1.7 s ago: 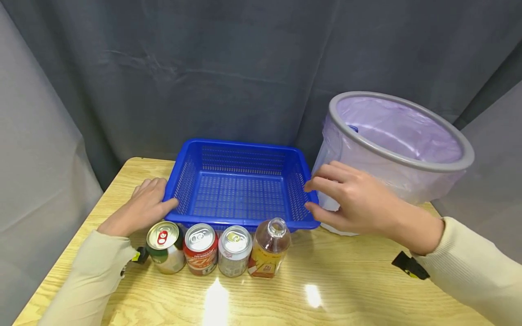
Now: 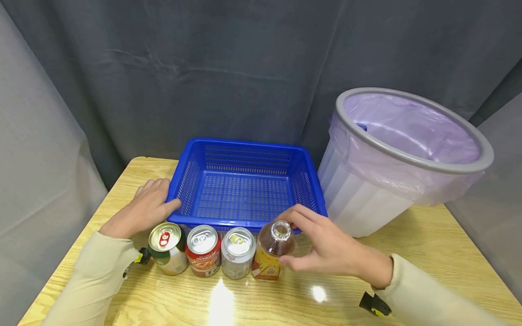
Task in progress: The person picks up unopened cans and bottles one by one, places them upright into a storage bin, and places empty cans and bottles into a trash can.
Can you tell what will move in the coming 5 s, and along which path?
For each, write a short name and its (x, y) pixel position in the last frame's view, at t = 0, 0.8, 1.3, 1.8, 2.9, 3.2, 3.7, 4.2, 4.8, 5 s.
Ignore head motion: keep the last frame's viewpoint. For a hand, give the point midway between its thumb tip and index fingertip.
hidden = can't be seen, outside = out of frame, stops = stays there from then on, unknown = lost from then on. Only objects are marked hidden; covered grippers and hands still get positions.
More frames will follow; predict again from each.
clear bottle with yellow label: (273, 250) (274, 252) (275, 257) stops
right hand: (284, 240) (275, 243) (271, 249) (269, 252) (274, 251) stops

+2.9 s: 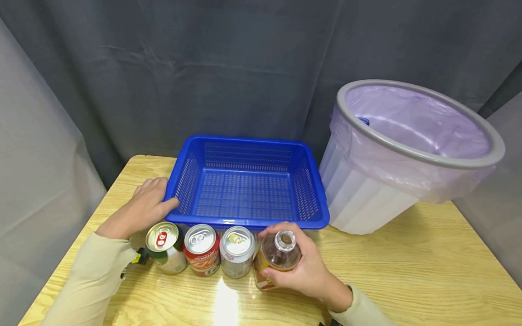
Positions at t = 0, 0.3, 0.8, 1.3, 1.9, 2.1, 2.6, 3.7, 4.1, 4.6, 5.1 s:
clear bottle with yellow label: (277, 259) (277, 259) (277, 259) (277, 259) (277, 259) (277, 259) (278, 260) (287, 255) (288, 256) (292, 254) (295, 253)
right hand: (273, 250) (273, 250) (273, 249) (274, 249) (275, 251) (274, 251) (275, 252) (282, 248) (283, 246) (285, 247) (288, 245)

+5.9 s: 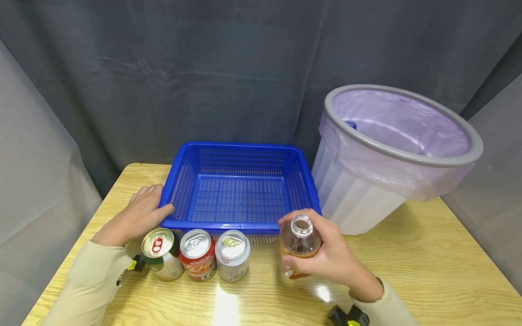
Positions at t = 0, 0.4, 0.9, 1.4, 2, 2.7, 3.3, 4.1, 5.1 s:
clear bottle with yellow label: (299, 245) (305, 241) (309, 239) (321, 233) (330, 228) (343, 220) (359, 216) (382, 214) (407, 186)
right hand: (292, 239) (296, 235) (301, 233) (311, 230) (320, 227) (335, 219) (349, 215) (372, 213) (395, 186)

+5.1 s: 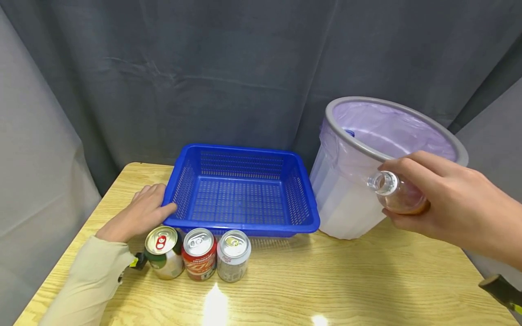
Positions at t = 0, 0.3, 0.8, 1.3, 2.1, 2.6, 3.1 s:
clear bottle with yellow label: (401, 193) (405, 184) (413, 167) (414, 152) (396, 134) (397, 119) (390, 119)
right hand: (390, 192) (391, 183) (399, 169) (400, 153) (390, 134) (390, 127) (384, 129)

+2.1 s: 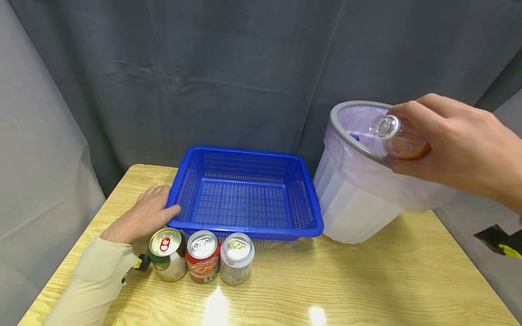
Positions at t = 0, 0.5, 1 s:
clear bottle with yellow label: (402, 139) (403, 123) (396, 123)

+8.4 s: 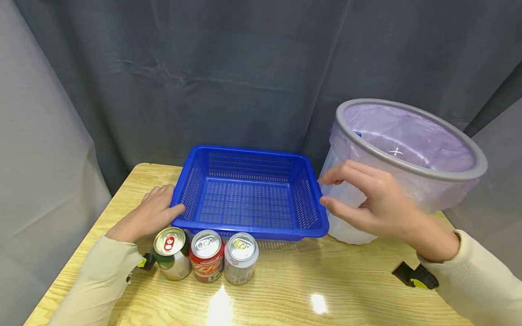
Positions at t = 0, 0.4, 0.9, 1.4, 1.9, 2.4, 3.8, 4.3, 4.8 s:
right hand: (327, 193) (313, 210) (301, 225) (290, 237) (276, 244) (265, 247) (236, 250) stops

